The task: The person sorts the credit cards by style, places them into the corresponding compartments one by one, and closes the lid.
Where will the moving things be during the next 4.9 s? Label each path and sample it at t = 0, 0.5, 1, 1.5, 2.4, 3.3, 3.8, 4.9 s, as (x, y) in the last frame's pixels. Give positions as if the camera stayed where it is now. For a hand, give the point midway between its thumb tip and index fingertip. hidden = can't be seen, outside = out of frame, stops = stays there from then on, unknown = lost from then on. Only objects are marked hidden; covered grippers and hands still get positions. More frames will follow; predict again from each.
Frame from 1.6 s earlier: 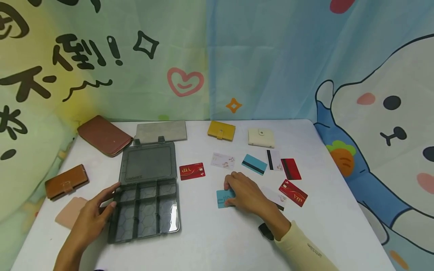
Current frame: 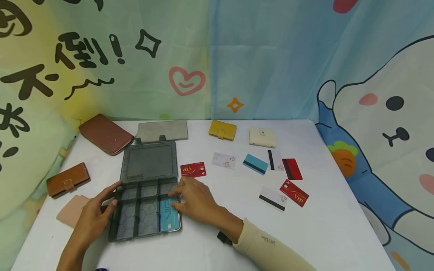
red VIP card: (193, 170) (190, 170) (190, 171) (194, 173) (147, 217) stops
white floral card: (224, 160) (224, 160) (224, 160) (224, 160) (224, 160) (224, 160) (222, 159) (179, 189)
right hand: (178, 196) (190, 166) (193, 170) (195, 160) (155, 203) (188, 164) (222, 153) (186, 175)

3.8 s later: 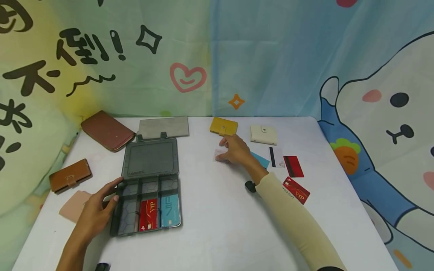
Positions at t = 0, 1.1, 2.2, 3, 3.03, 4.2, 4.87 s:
white floral card: (222, 157) (180, 185) (126, 215) stops
blue card with black stripe: (261, 160) (261, 160) (261, 160) (261, 160) (261, 160) (246, 168) (198, 200)
right hand: (223, 151) (186, 172) (140, 201) (213, 161) (216, 160) (248, 163) (201, 187)

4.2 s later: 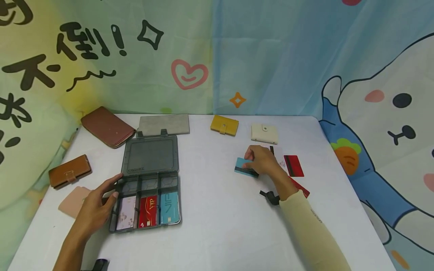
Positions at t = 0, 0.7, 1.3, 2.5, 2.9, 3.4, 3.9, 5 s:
blue card with black stripe: (246, 167) (198, 198) (167, 206) (170, 211) stops
red card with black stripe: (294, 166) (294, 166) (294, 166) (294, 166) (294, 166) (294, 166) (292, 162) (163, 198)
right hand: (249, 162) (201, 185) (174, 194) (242, 158) (278, 156) (295, 159) (292, 151) (173, 185)

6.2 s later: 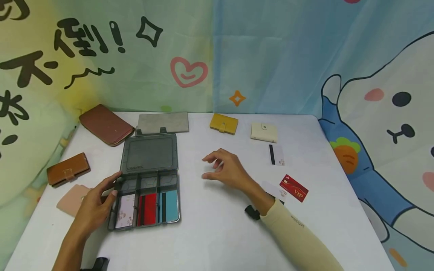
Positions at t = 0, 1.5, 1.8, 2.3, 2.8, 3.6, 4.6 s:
white card with black stripe: (277, 155) (245, 171) (207, 181) (147, 202) (125, 211) stops
white card with black stripe: (275, 192) (275, 192) (275, 192) (275, 192) (275, 192) (275, 192) (263, 198)
right hand: (209, 168) (249, 160) (213, 168) (158, 186) (138, 195) (222, 184) (261, 191)

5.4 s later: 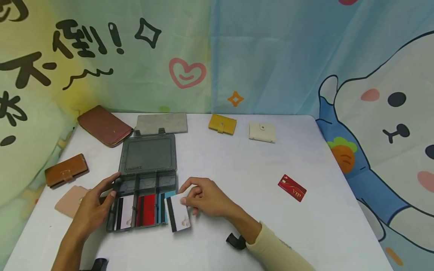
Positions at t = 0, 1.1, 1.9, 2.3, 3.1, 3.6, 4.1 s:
white card with black stripe: (178, 212) (124, 212) stops
red VIP card: (292, 188) (292, 188) (290, 183) (289, 184) (240, 198) (168, 205) (143, 205)
right hand: (187, 196) (167, 191) (287, 181) (291, 184) (244, 185) (180, 191) (158, 190)

